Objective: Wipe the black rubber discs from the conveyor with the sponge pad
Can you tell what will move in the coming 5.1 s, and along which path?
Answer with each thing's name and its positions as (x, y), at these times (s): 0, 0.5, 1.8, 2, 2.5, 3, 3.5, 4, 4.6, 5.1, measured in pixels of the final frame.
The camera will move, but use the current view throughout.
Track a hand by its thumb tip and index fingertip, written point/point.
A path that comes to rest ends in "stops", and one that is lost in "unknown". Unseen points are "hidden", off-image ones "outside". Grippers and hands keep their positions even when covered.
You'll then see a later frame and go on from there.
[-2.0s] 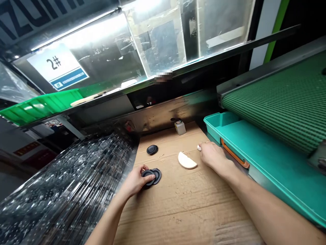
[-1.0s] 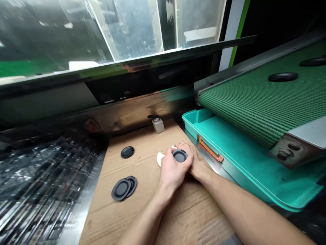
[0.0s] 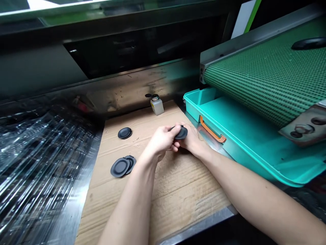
black rubber disc: (180, 133) (167, 141) (163, 143) (163, 143) (122, 126) (122, 131) (141, 126) (152, 126) (165, 126) (154, 129)
stick wrapped in white cloth: (173, 130) (174, 131) hidden hidden hidden hidden hidden (180, 136) (180, 139) (173, 120)
left hand: (183, 130)/(182, 133) (166, 139)/(170, 139) (163, 139)/(165, 137) (162, 140)/(165, 137) (123, 124)/(128, 121) (123, 134)/(125, 126) (149, 128)/(143, 128) unknown
right hand: (172, 132)/(175, 131) (173, 131)/(175, 130) (163, 136)/(159, 137) (164, 138)/(160, 140) (172, 132)/(168, 131) (171, 131)/(168, 131) (170, 130)/(167, 130) (170, 117)/(172, 128) (168, 121)/(171, 129) (172, 119)/(173, 129)

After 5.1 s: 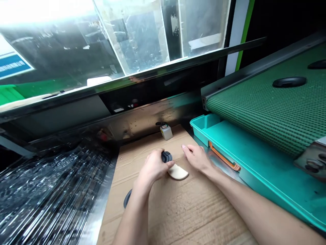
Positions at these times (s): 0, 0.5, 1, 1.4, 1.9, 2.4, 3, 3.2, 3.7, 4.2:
black rubber disc: (166, 157) (159, 158) (141, 152) (139, 162) (151, 177) (152, 179) (161, 180) (161, 180) (164, 186) (163, 182)
stick wrapped in white cloth: (184, 147) (183, 148) (182, 148) (183, 143) (181, 148) (180, 156) (167, 170) (165, 169) (167, 169) (169, 168)
left hand: (174, 163)/(166, 153) (165, 159)/(156, 153) (150, 151)/(144, 146) (141, 153)/(137, 149) (156, 171)/(155, 165) (154, 169)/(160, 166) (156, 169)/(171, 172) (156, 168)/(171, 171) (160, 168)/(175, 174) (161, 167)/(175, 171)
right hand: (182, 147)/(184, 156) (187, 152)/(186, 155) (187, 149)/(186, 151) (183, 141)/(181, 140) (164, 126)/(163, 127) (172, 144)/(172, 146) (167, 166)/(170, 169) (166, 170)/(170, 173) (172, 174)/(172, 180) (171, 173)/(170, 178)

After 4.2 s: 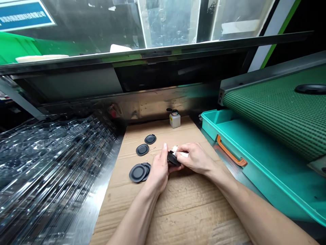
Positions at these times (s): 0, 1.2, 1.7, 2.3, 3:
black rubber disc: (173, 159) (134, 152) (145, 148) (152, 135) (142, 140)
stick wrapped in white cloth: (176, 150) (192, 143) stops
left hand: (171, 147)/(182, 154) (139, 144)/(137, 146) (151, 150)/(144, 146) (155, 141)/(152, 136) (141, 182)/(142, 165)
right hand: (178, 155)/(176, 159) (191, 142)/(190, 143) stops

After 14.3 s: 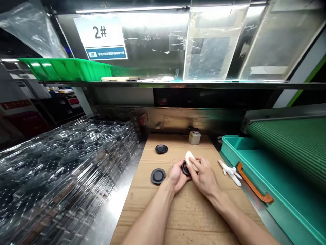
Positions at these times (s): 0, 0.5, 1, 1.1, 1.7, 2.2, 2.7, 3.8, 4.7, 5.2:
half-round cream sponge pad: (191, 159) (185, 168) (186, 164) (195, 160) (189, 172) (196, 172) (196, 169) (193, 159) (189, 163) (205, 160)
right hand: (189, 173)/(185, 163) (188, 172)/(183, 164) (190, 172)/(186, 163) (193, 168)/(192, 158) (192, 171)/(187, 166) (194, 169)/(188, 167) (194, 168)/(189, 165) (192, 165)/(192, 162) (190, 166)/(192, 161) (204, 158)/(203, 156)

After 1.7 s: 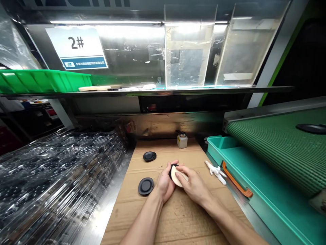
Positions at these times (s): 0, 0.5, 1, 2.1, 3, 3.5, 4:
half-round cream sponge pad: (176, 176) (183, 176) (183, 173) (181, 163) (177, 167) (191, 162) (179, 180)
right hand: (179, 175)/(174, 171) (181, 174)/(176, 171) (181, 172)/(177, 170) (180, 170)/(180, 166) (177, 170)/(180, 165) (190, 160)/(190, 158) (182, 174)/(179, 176)

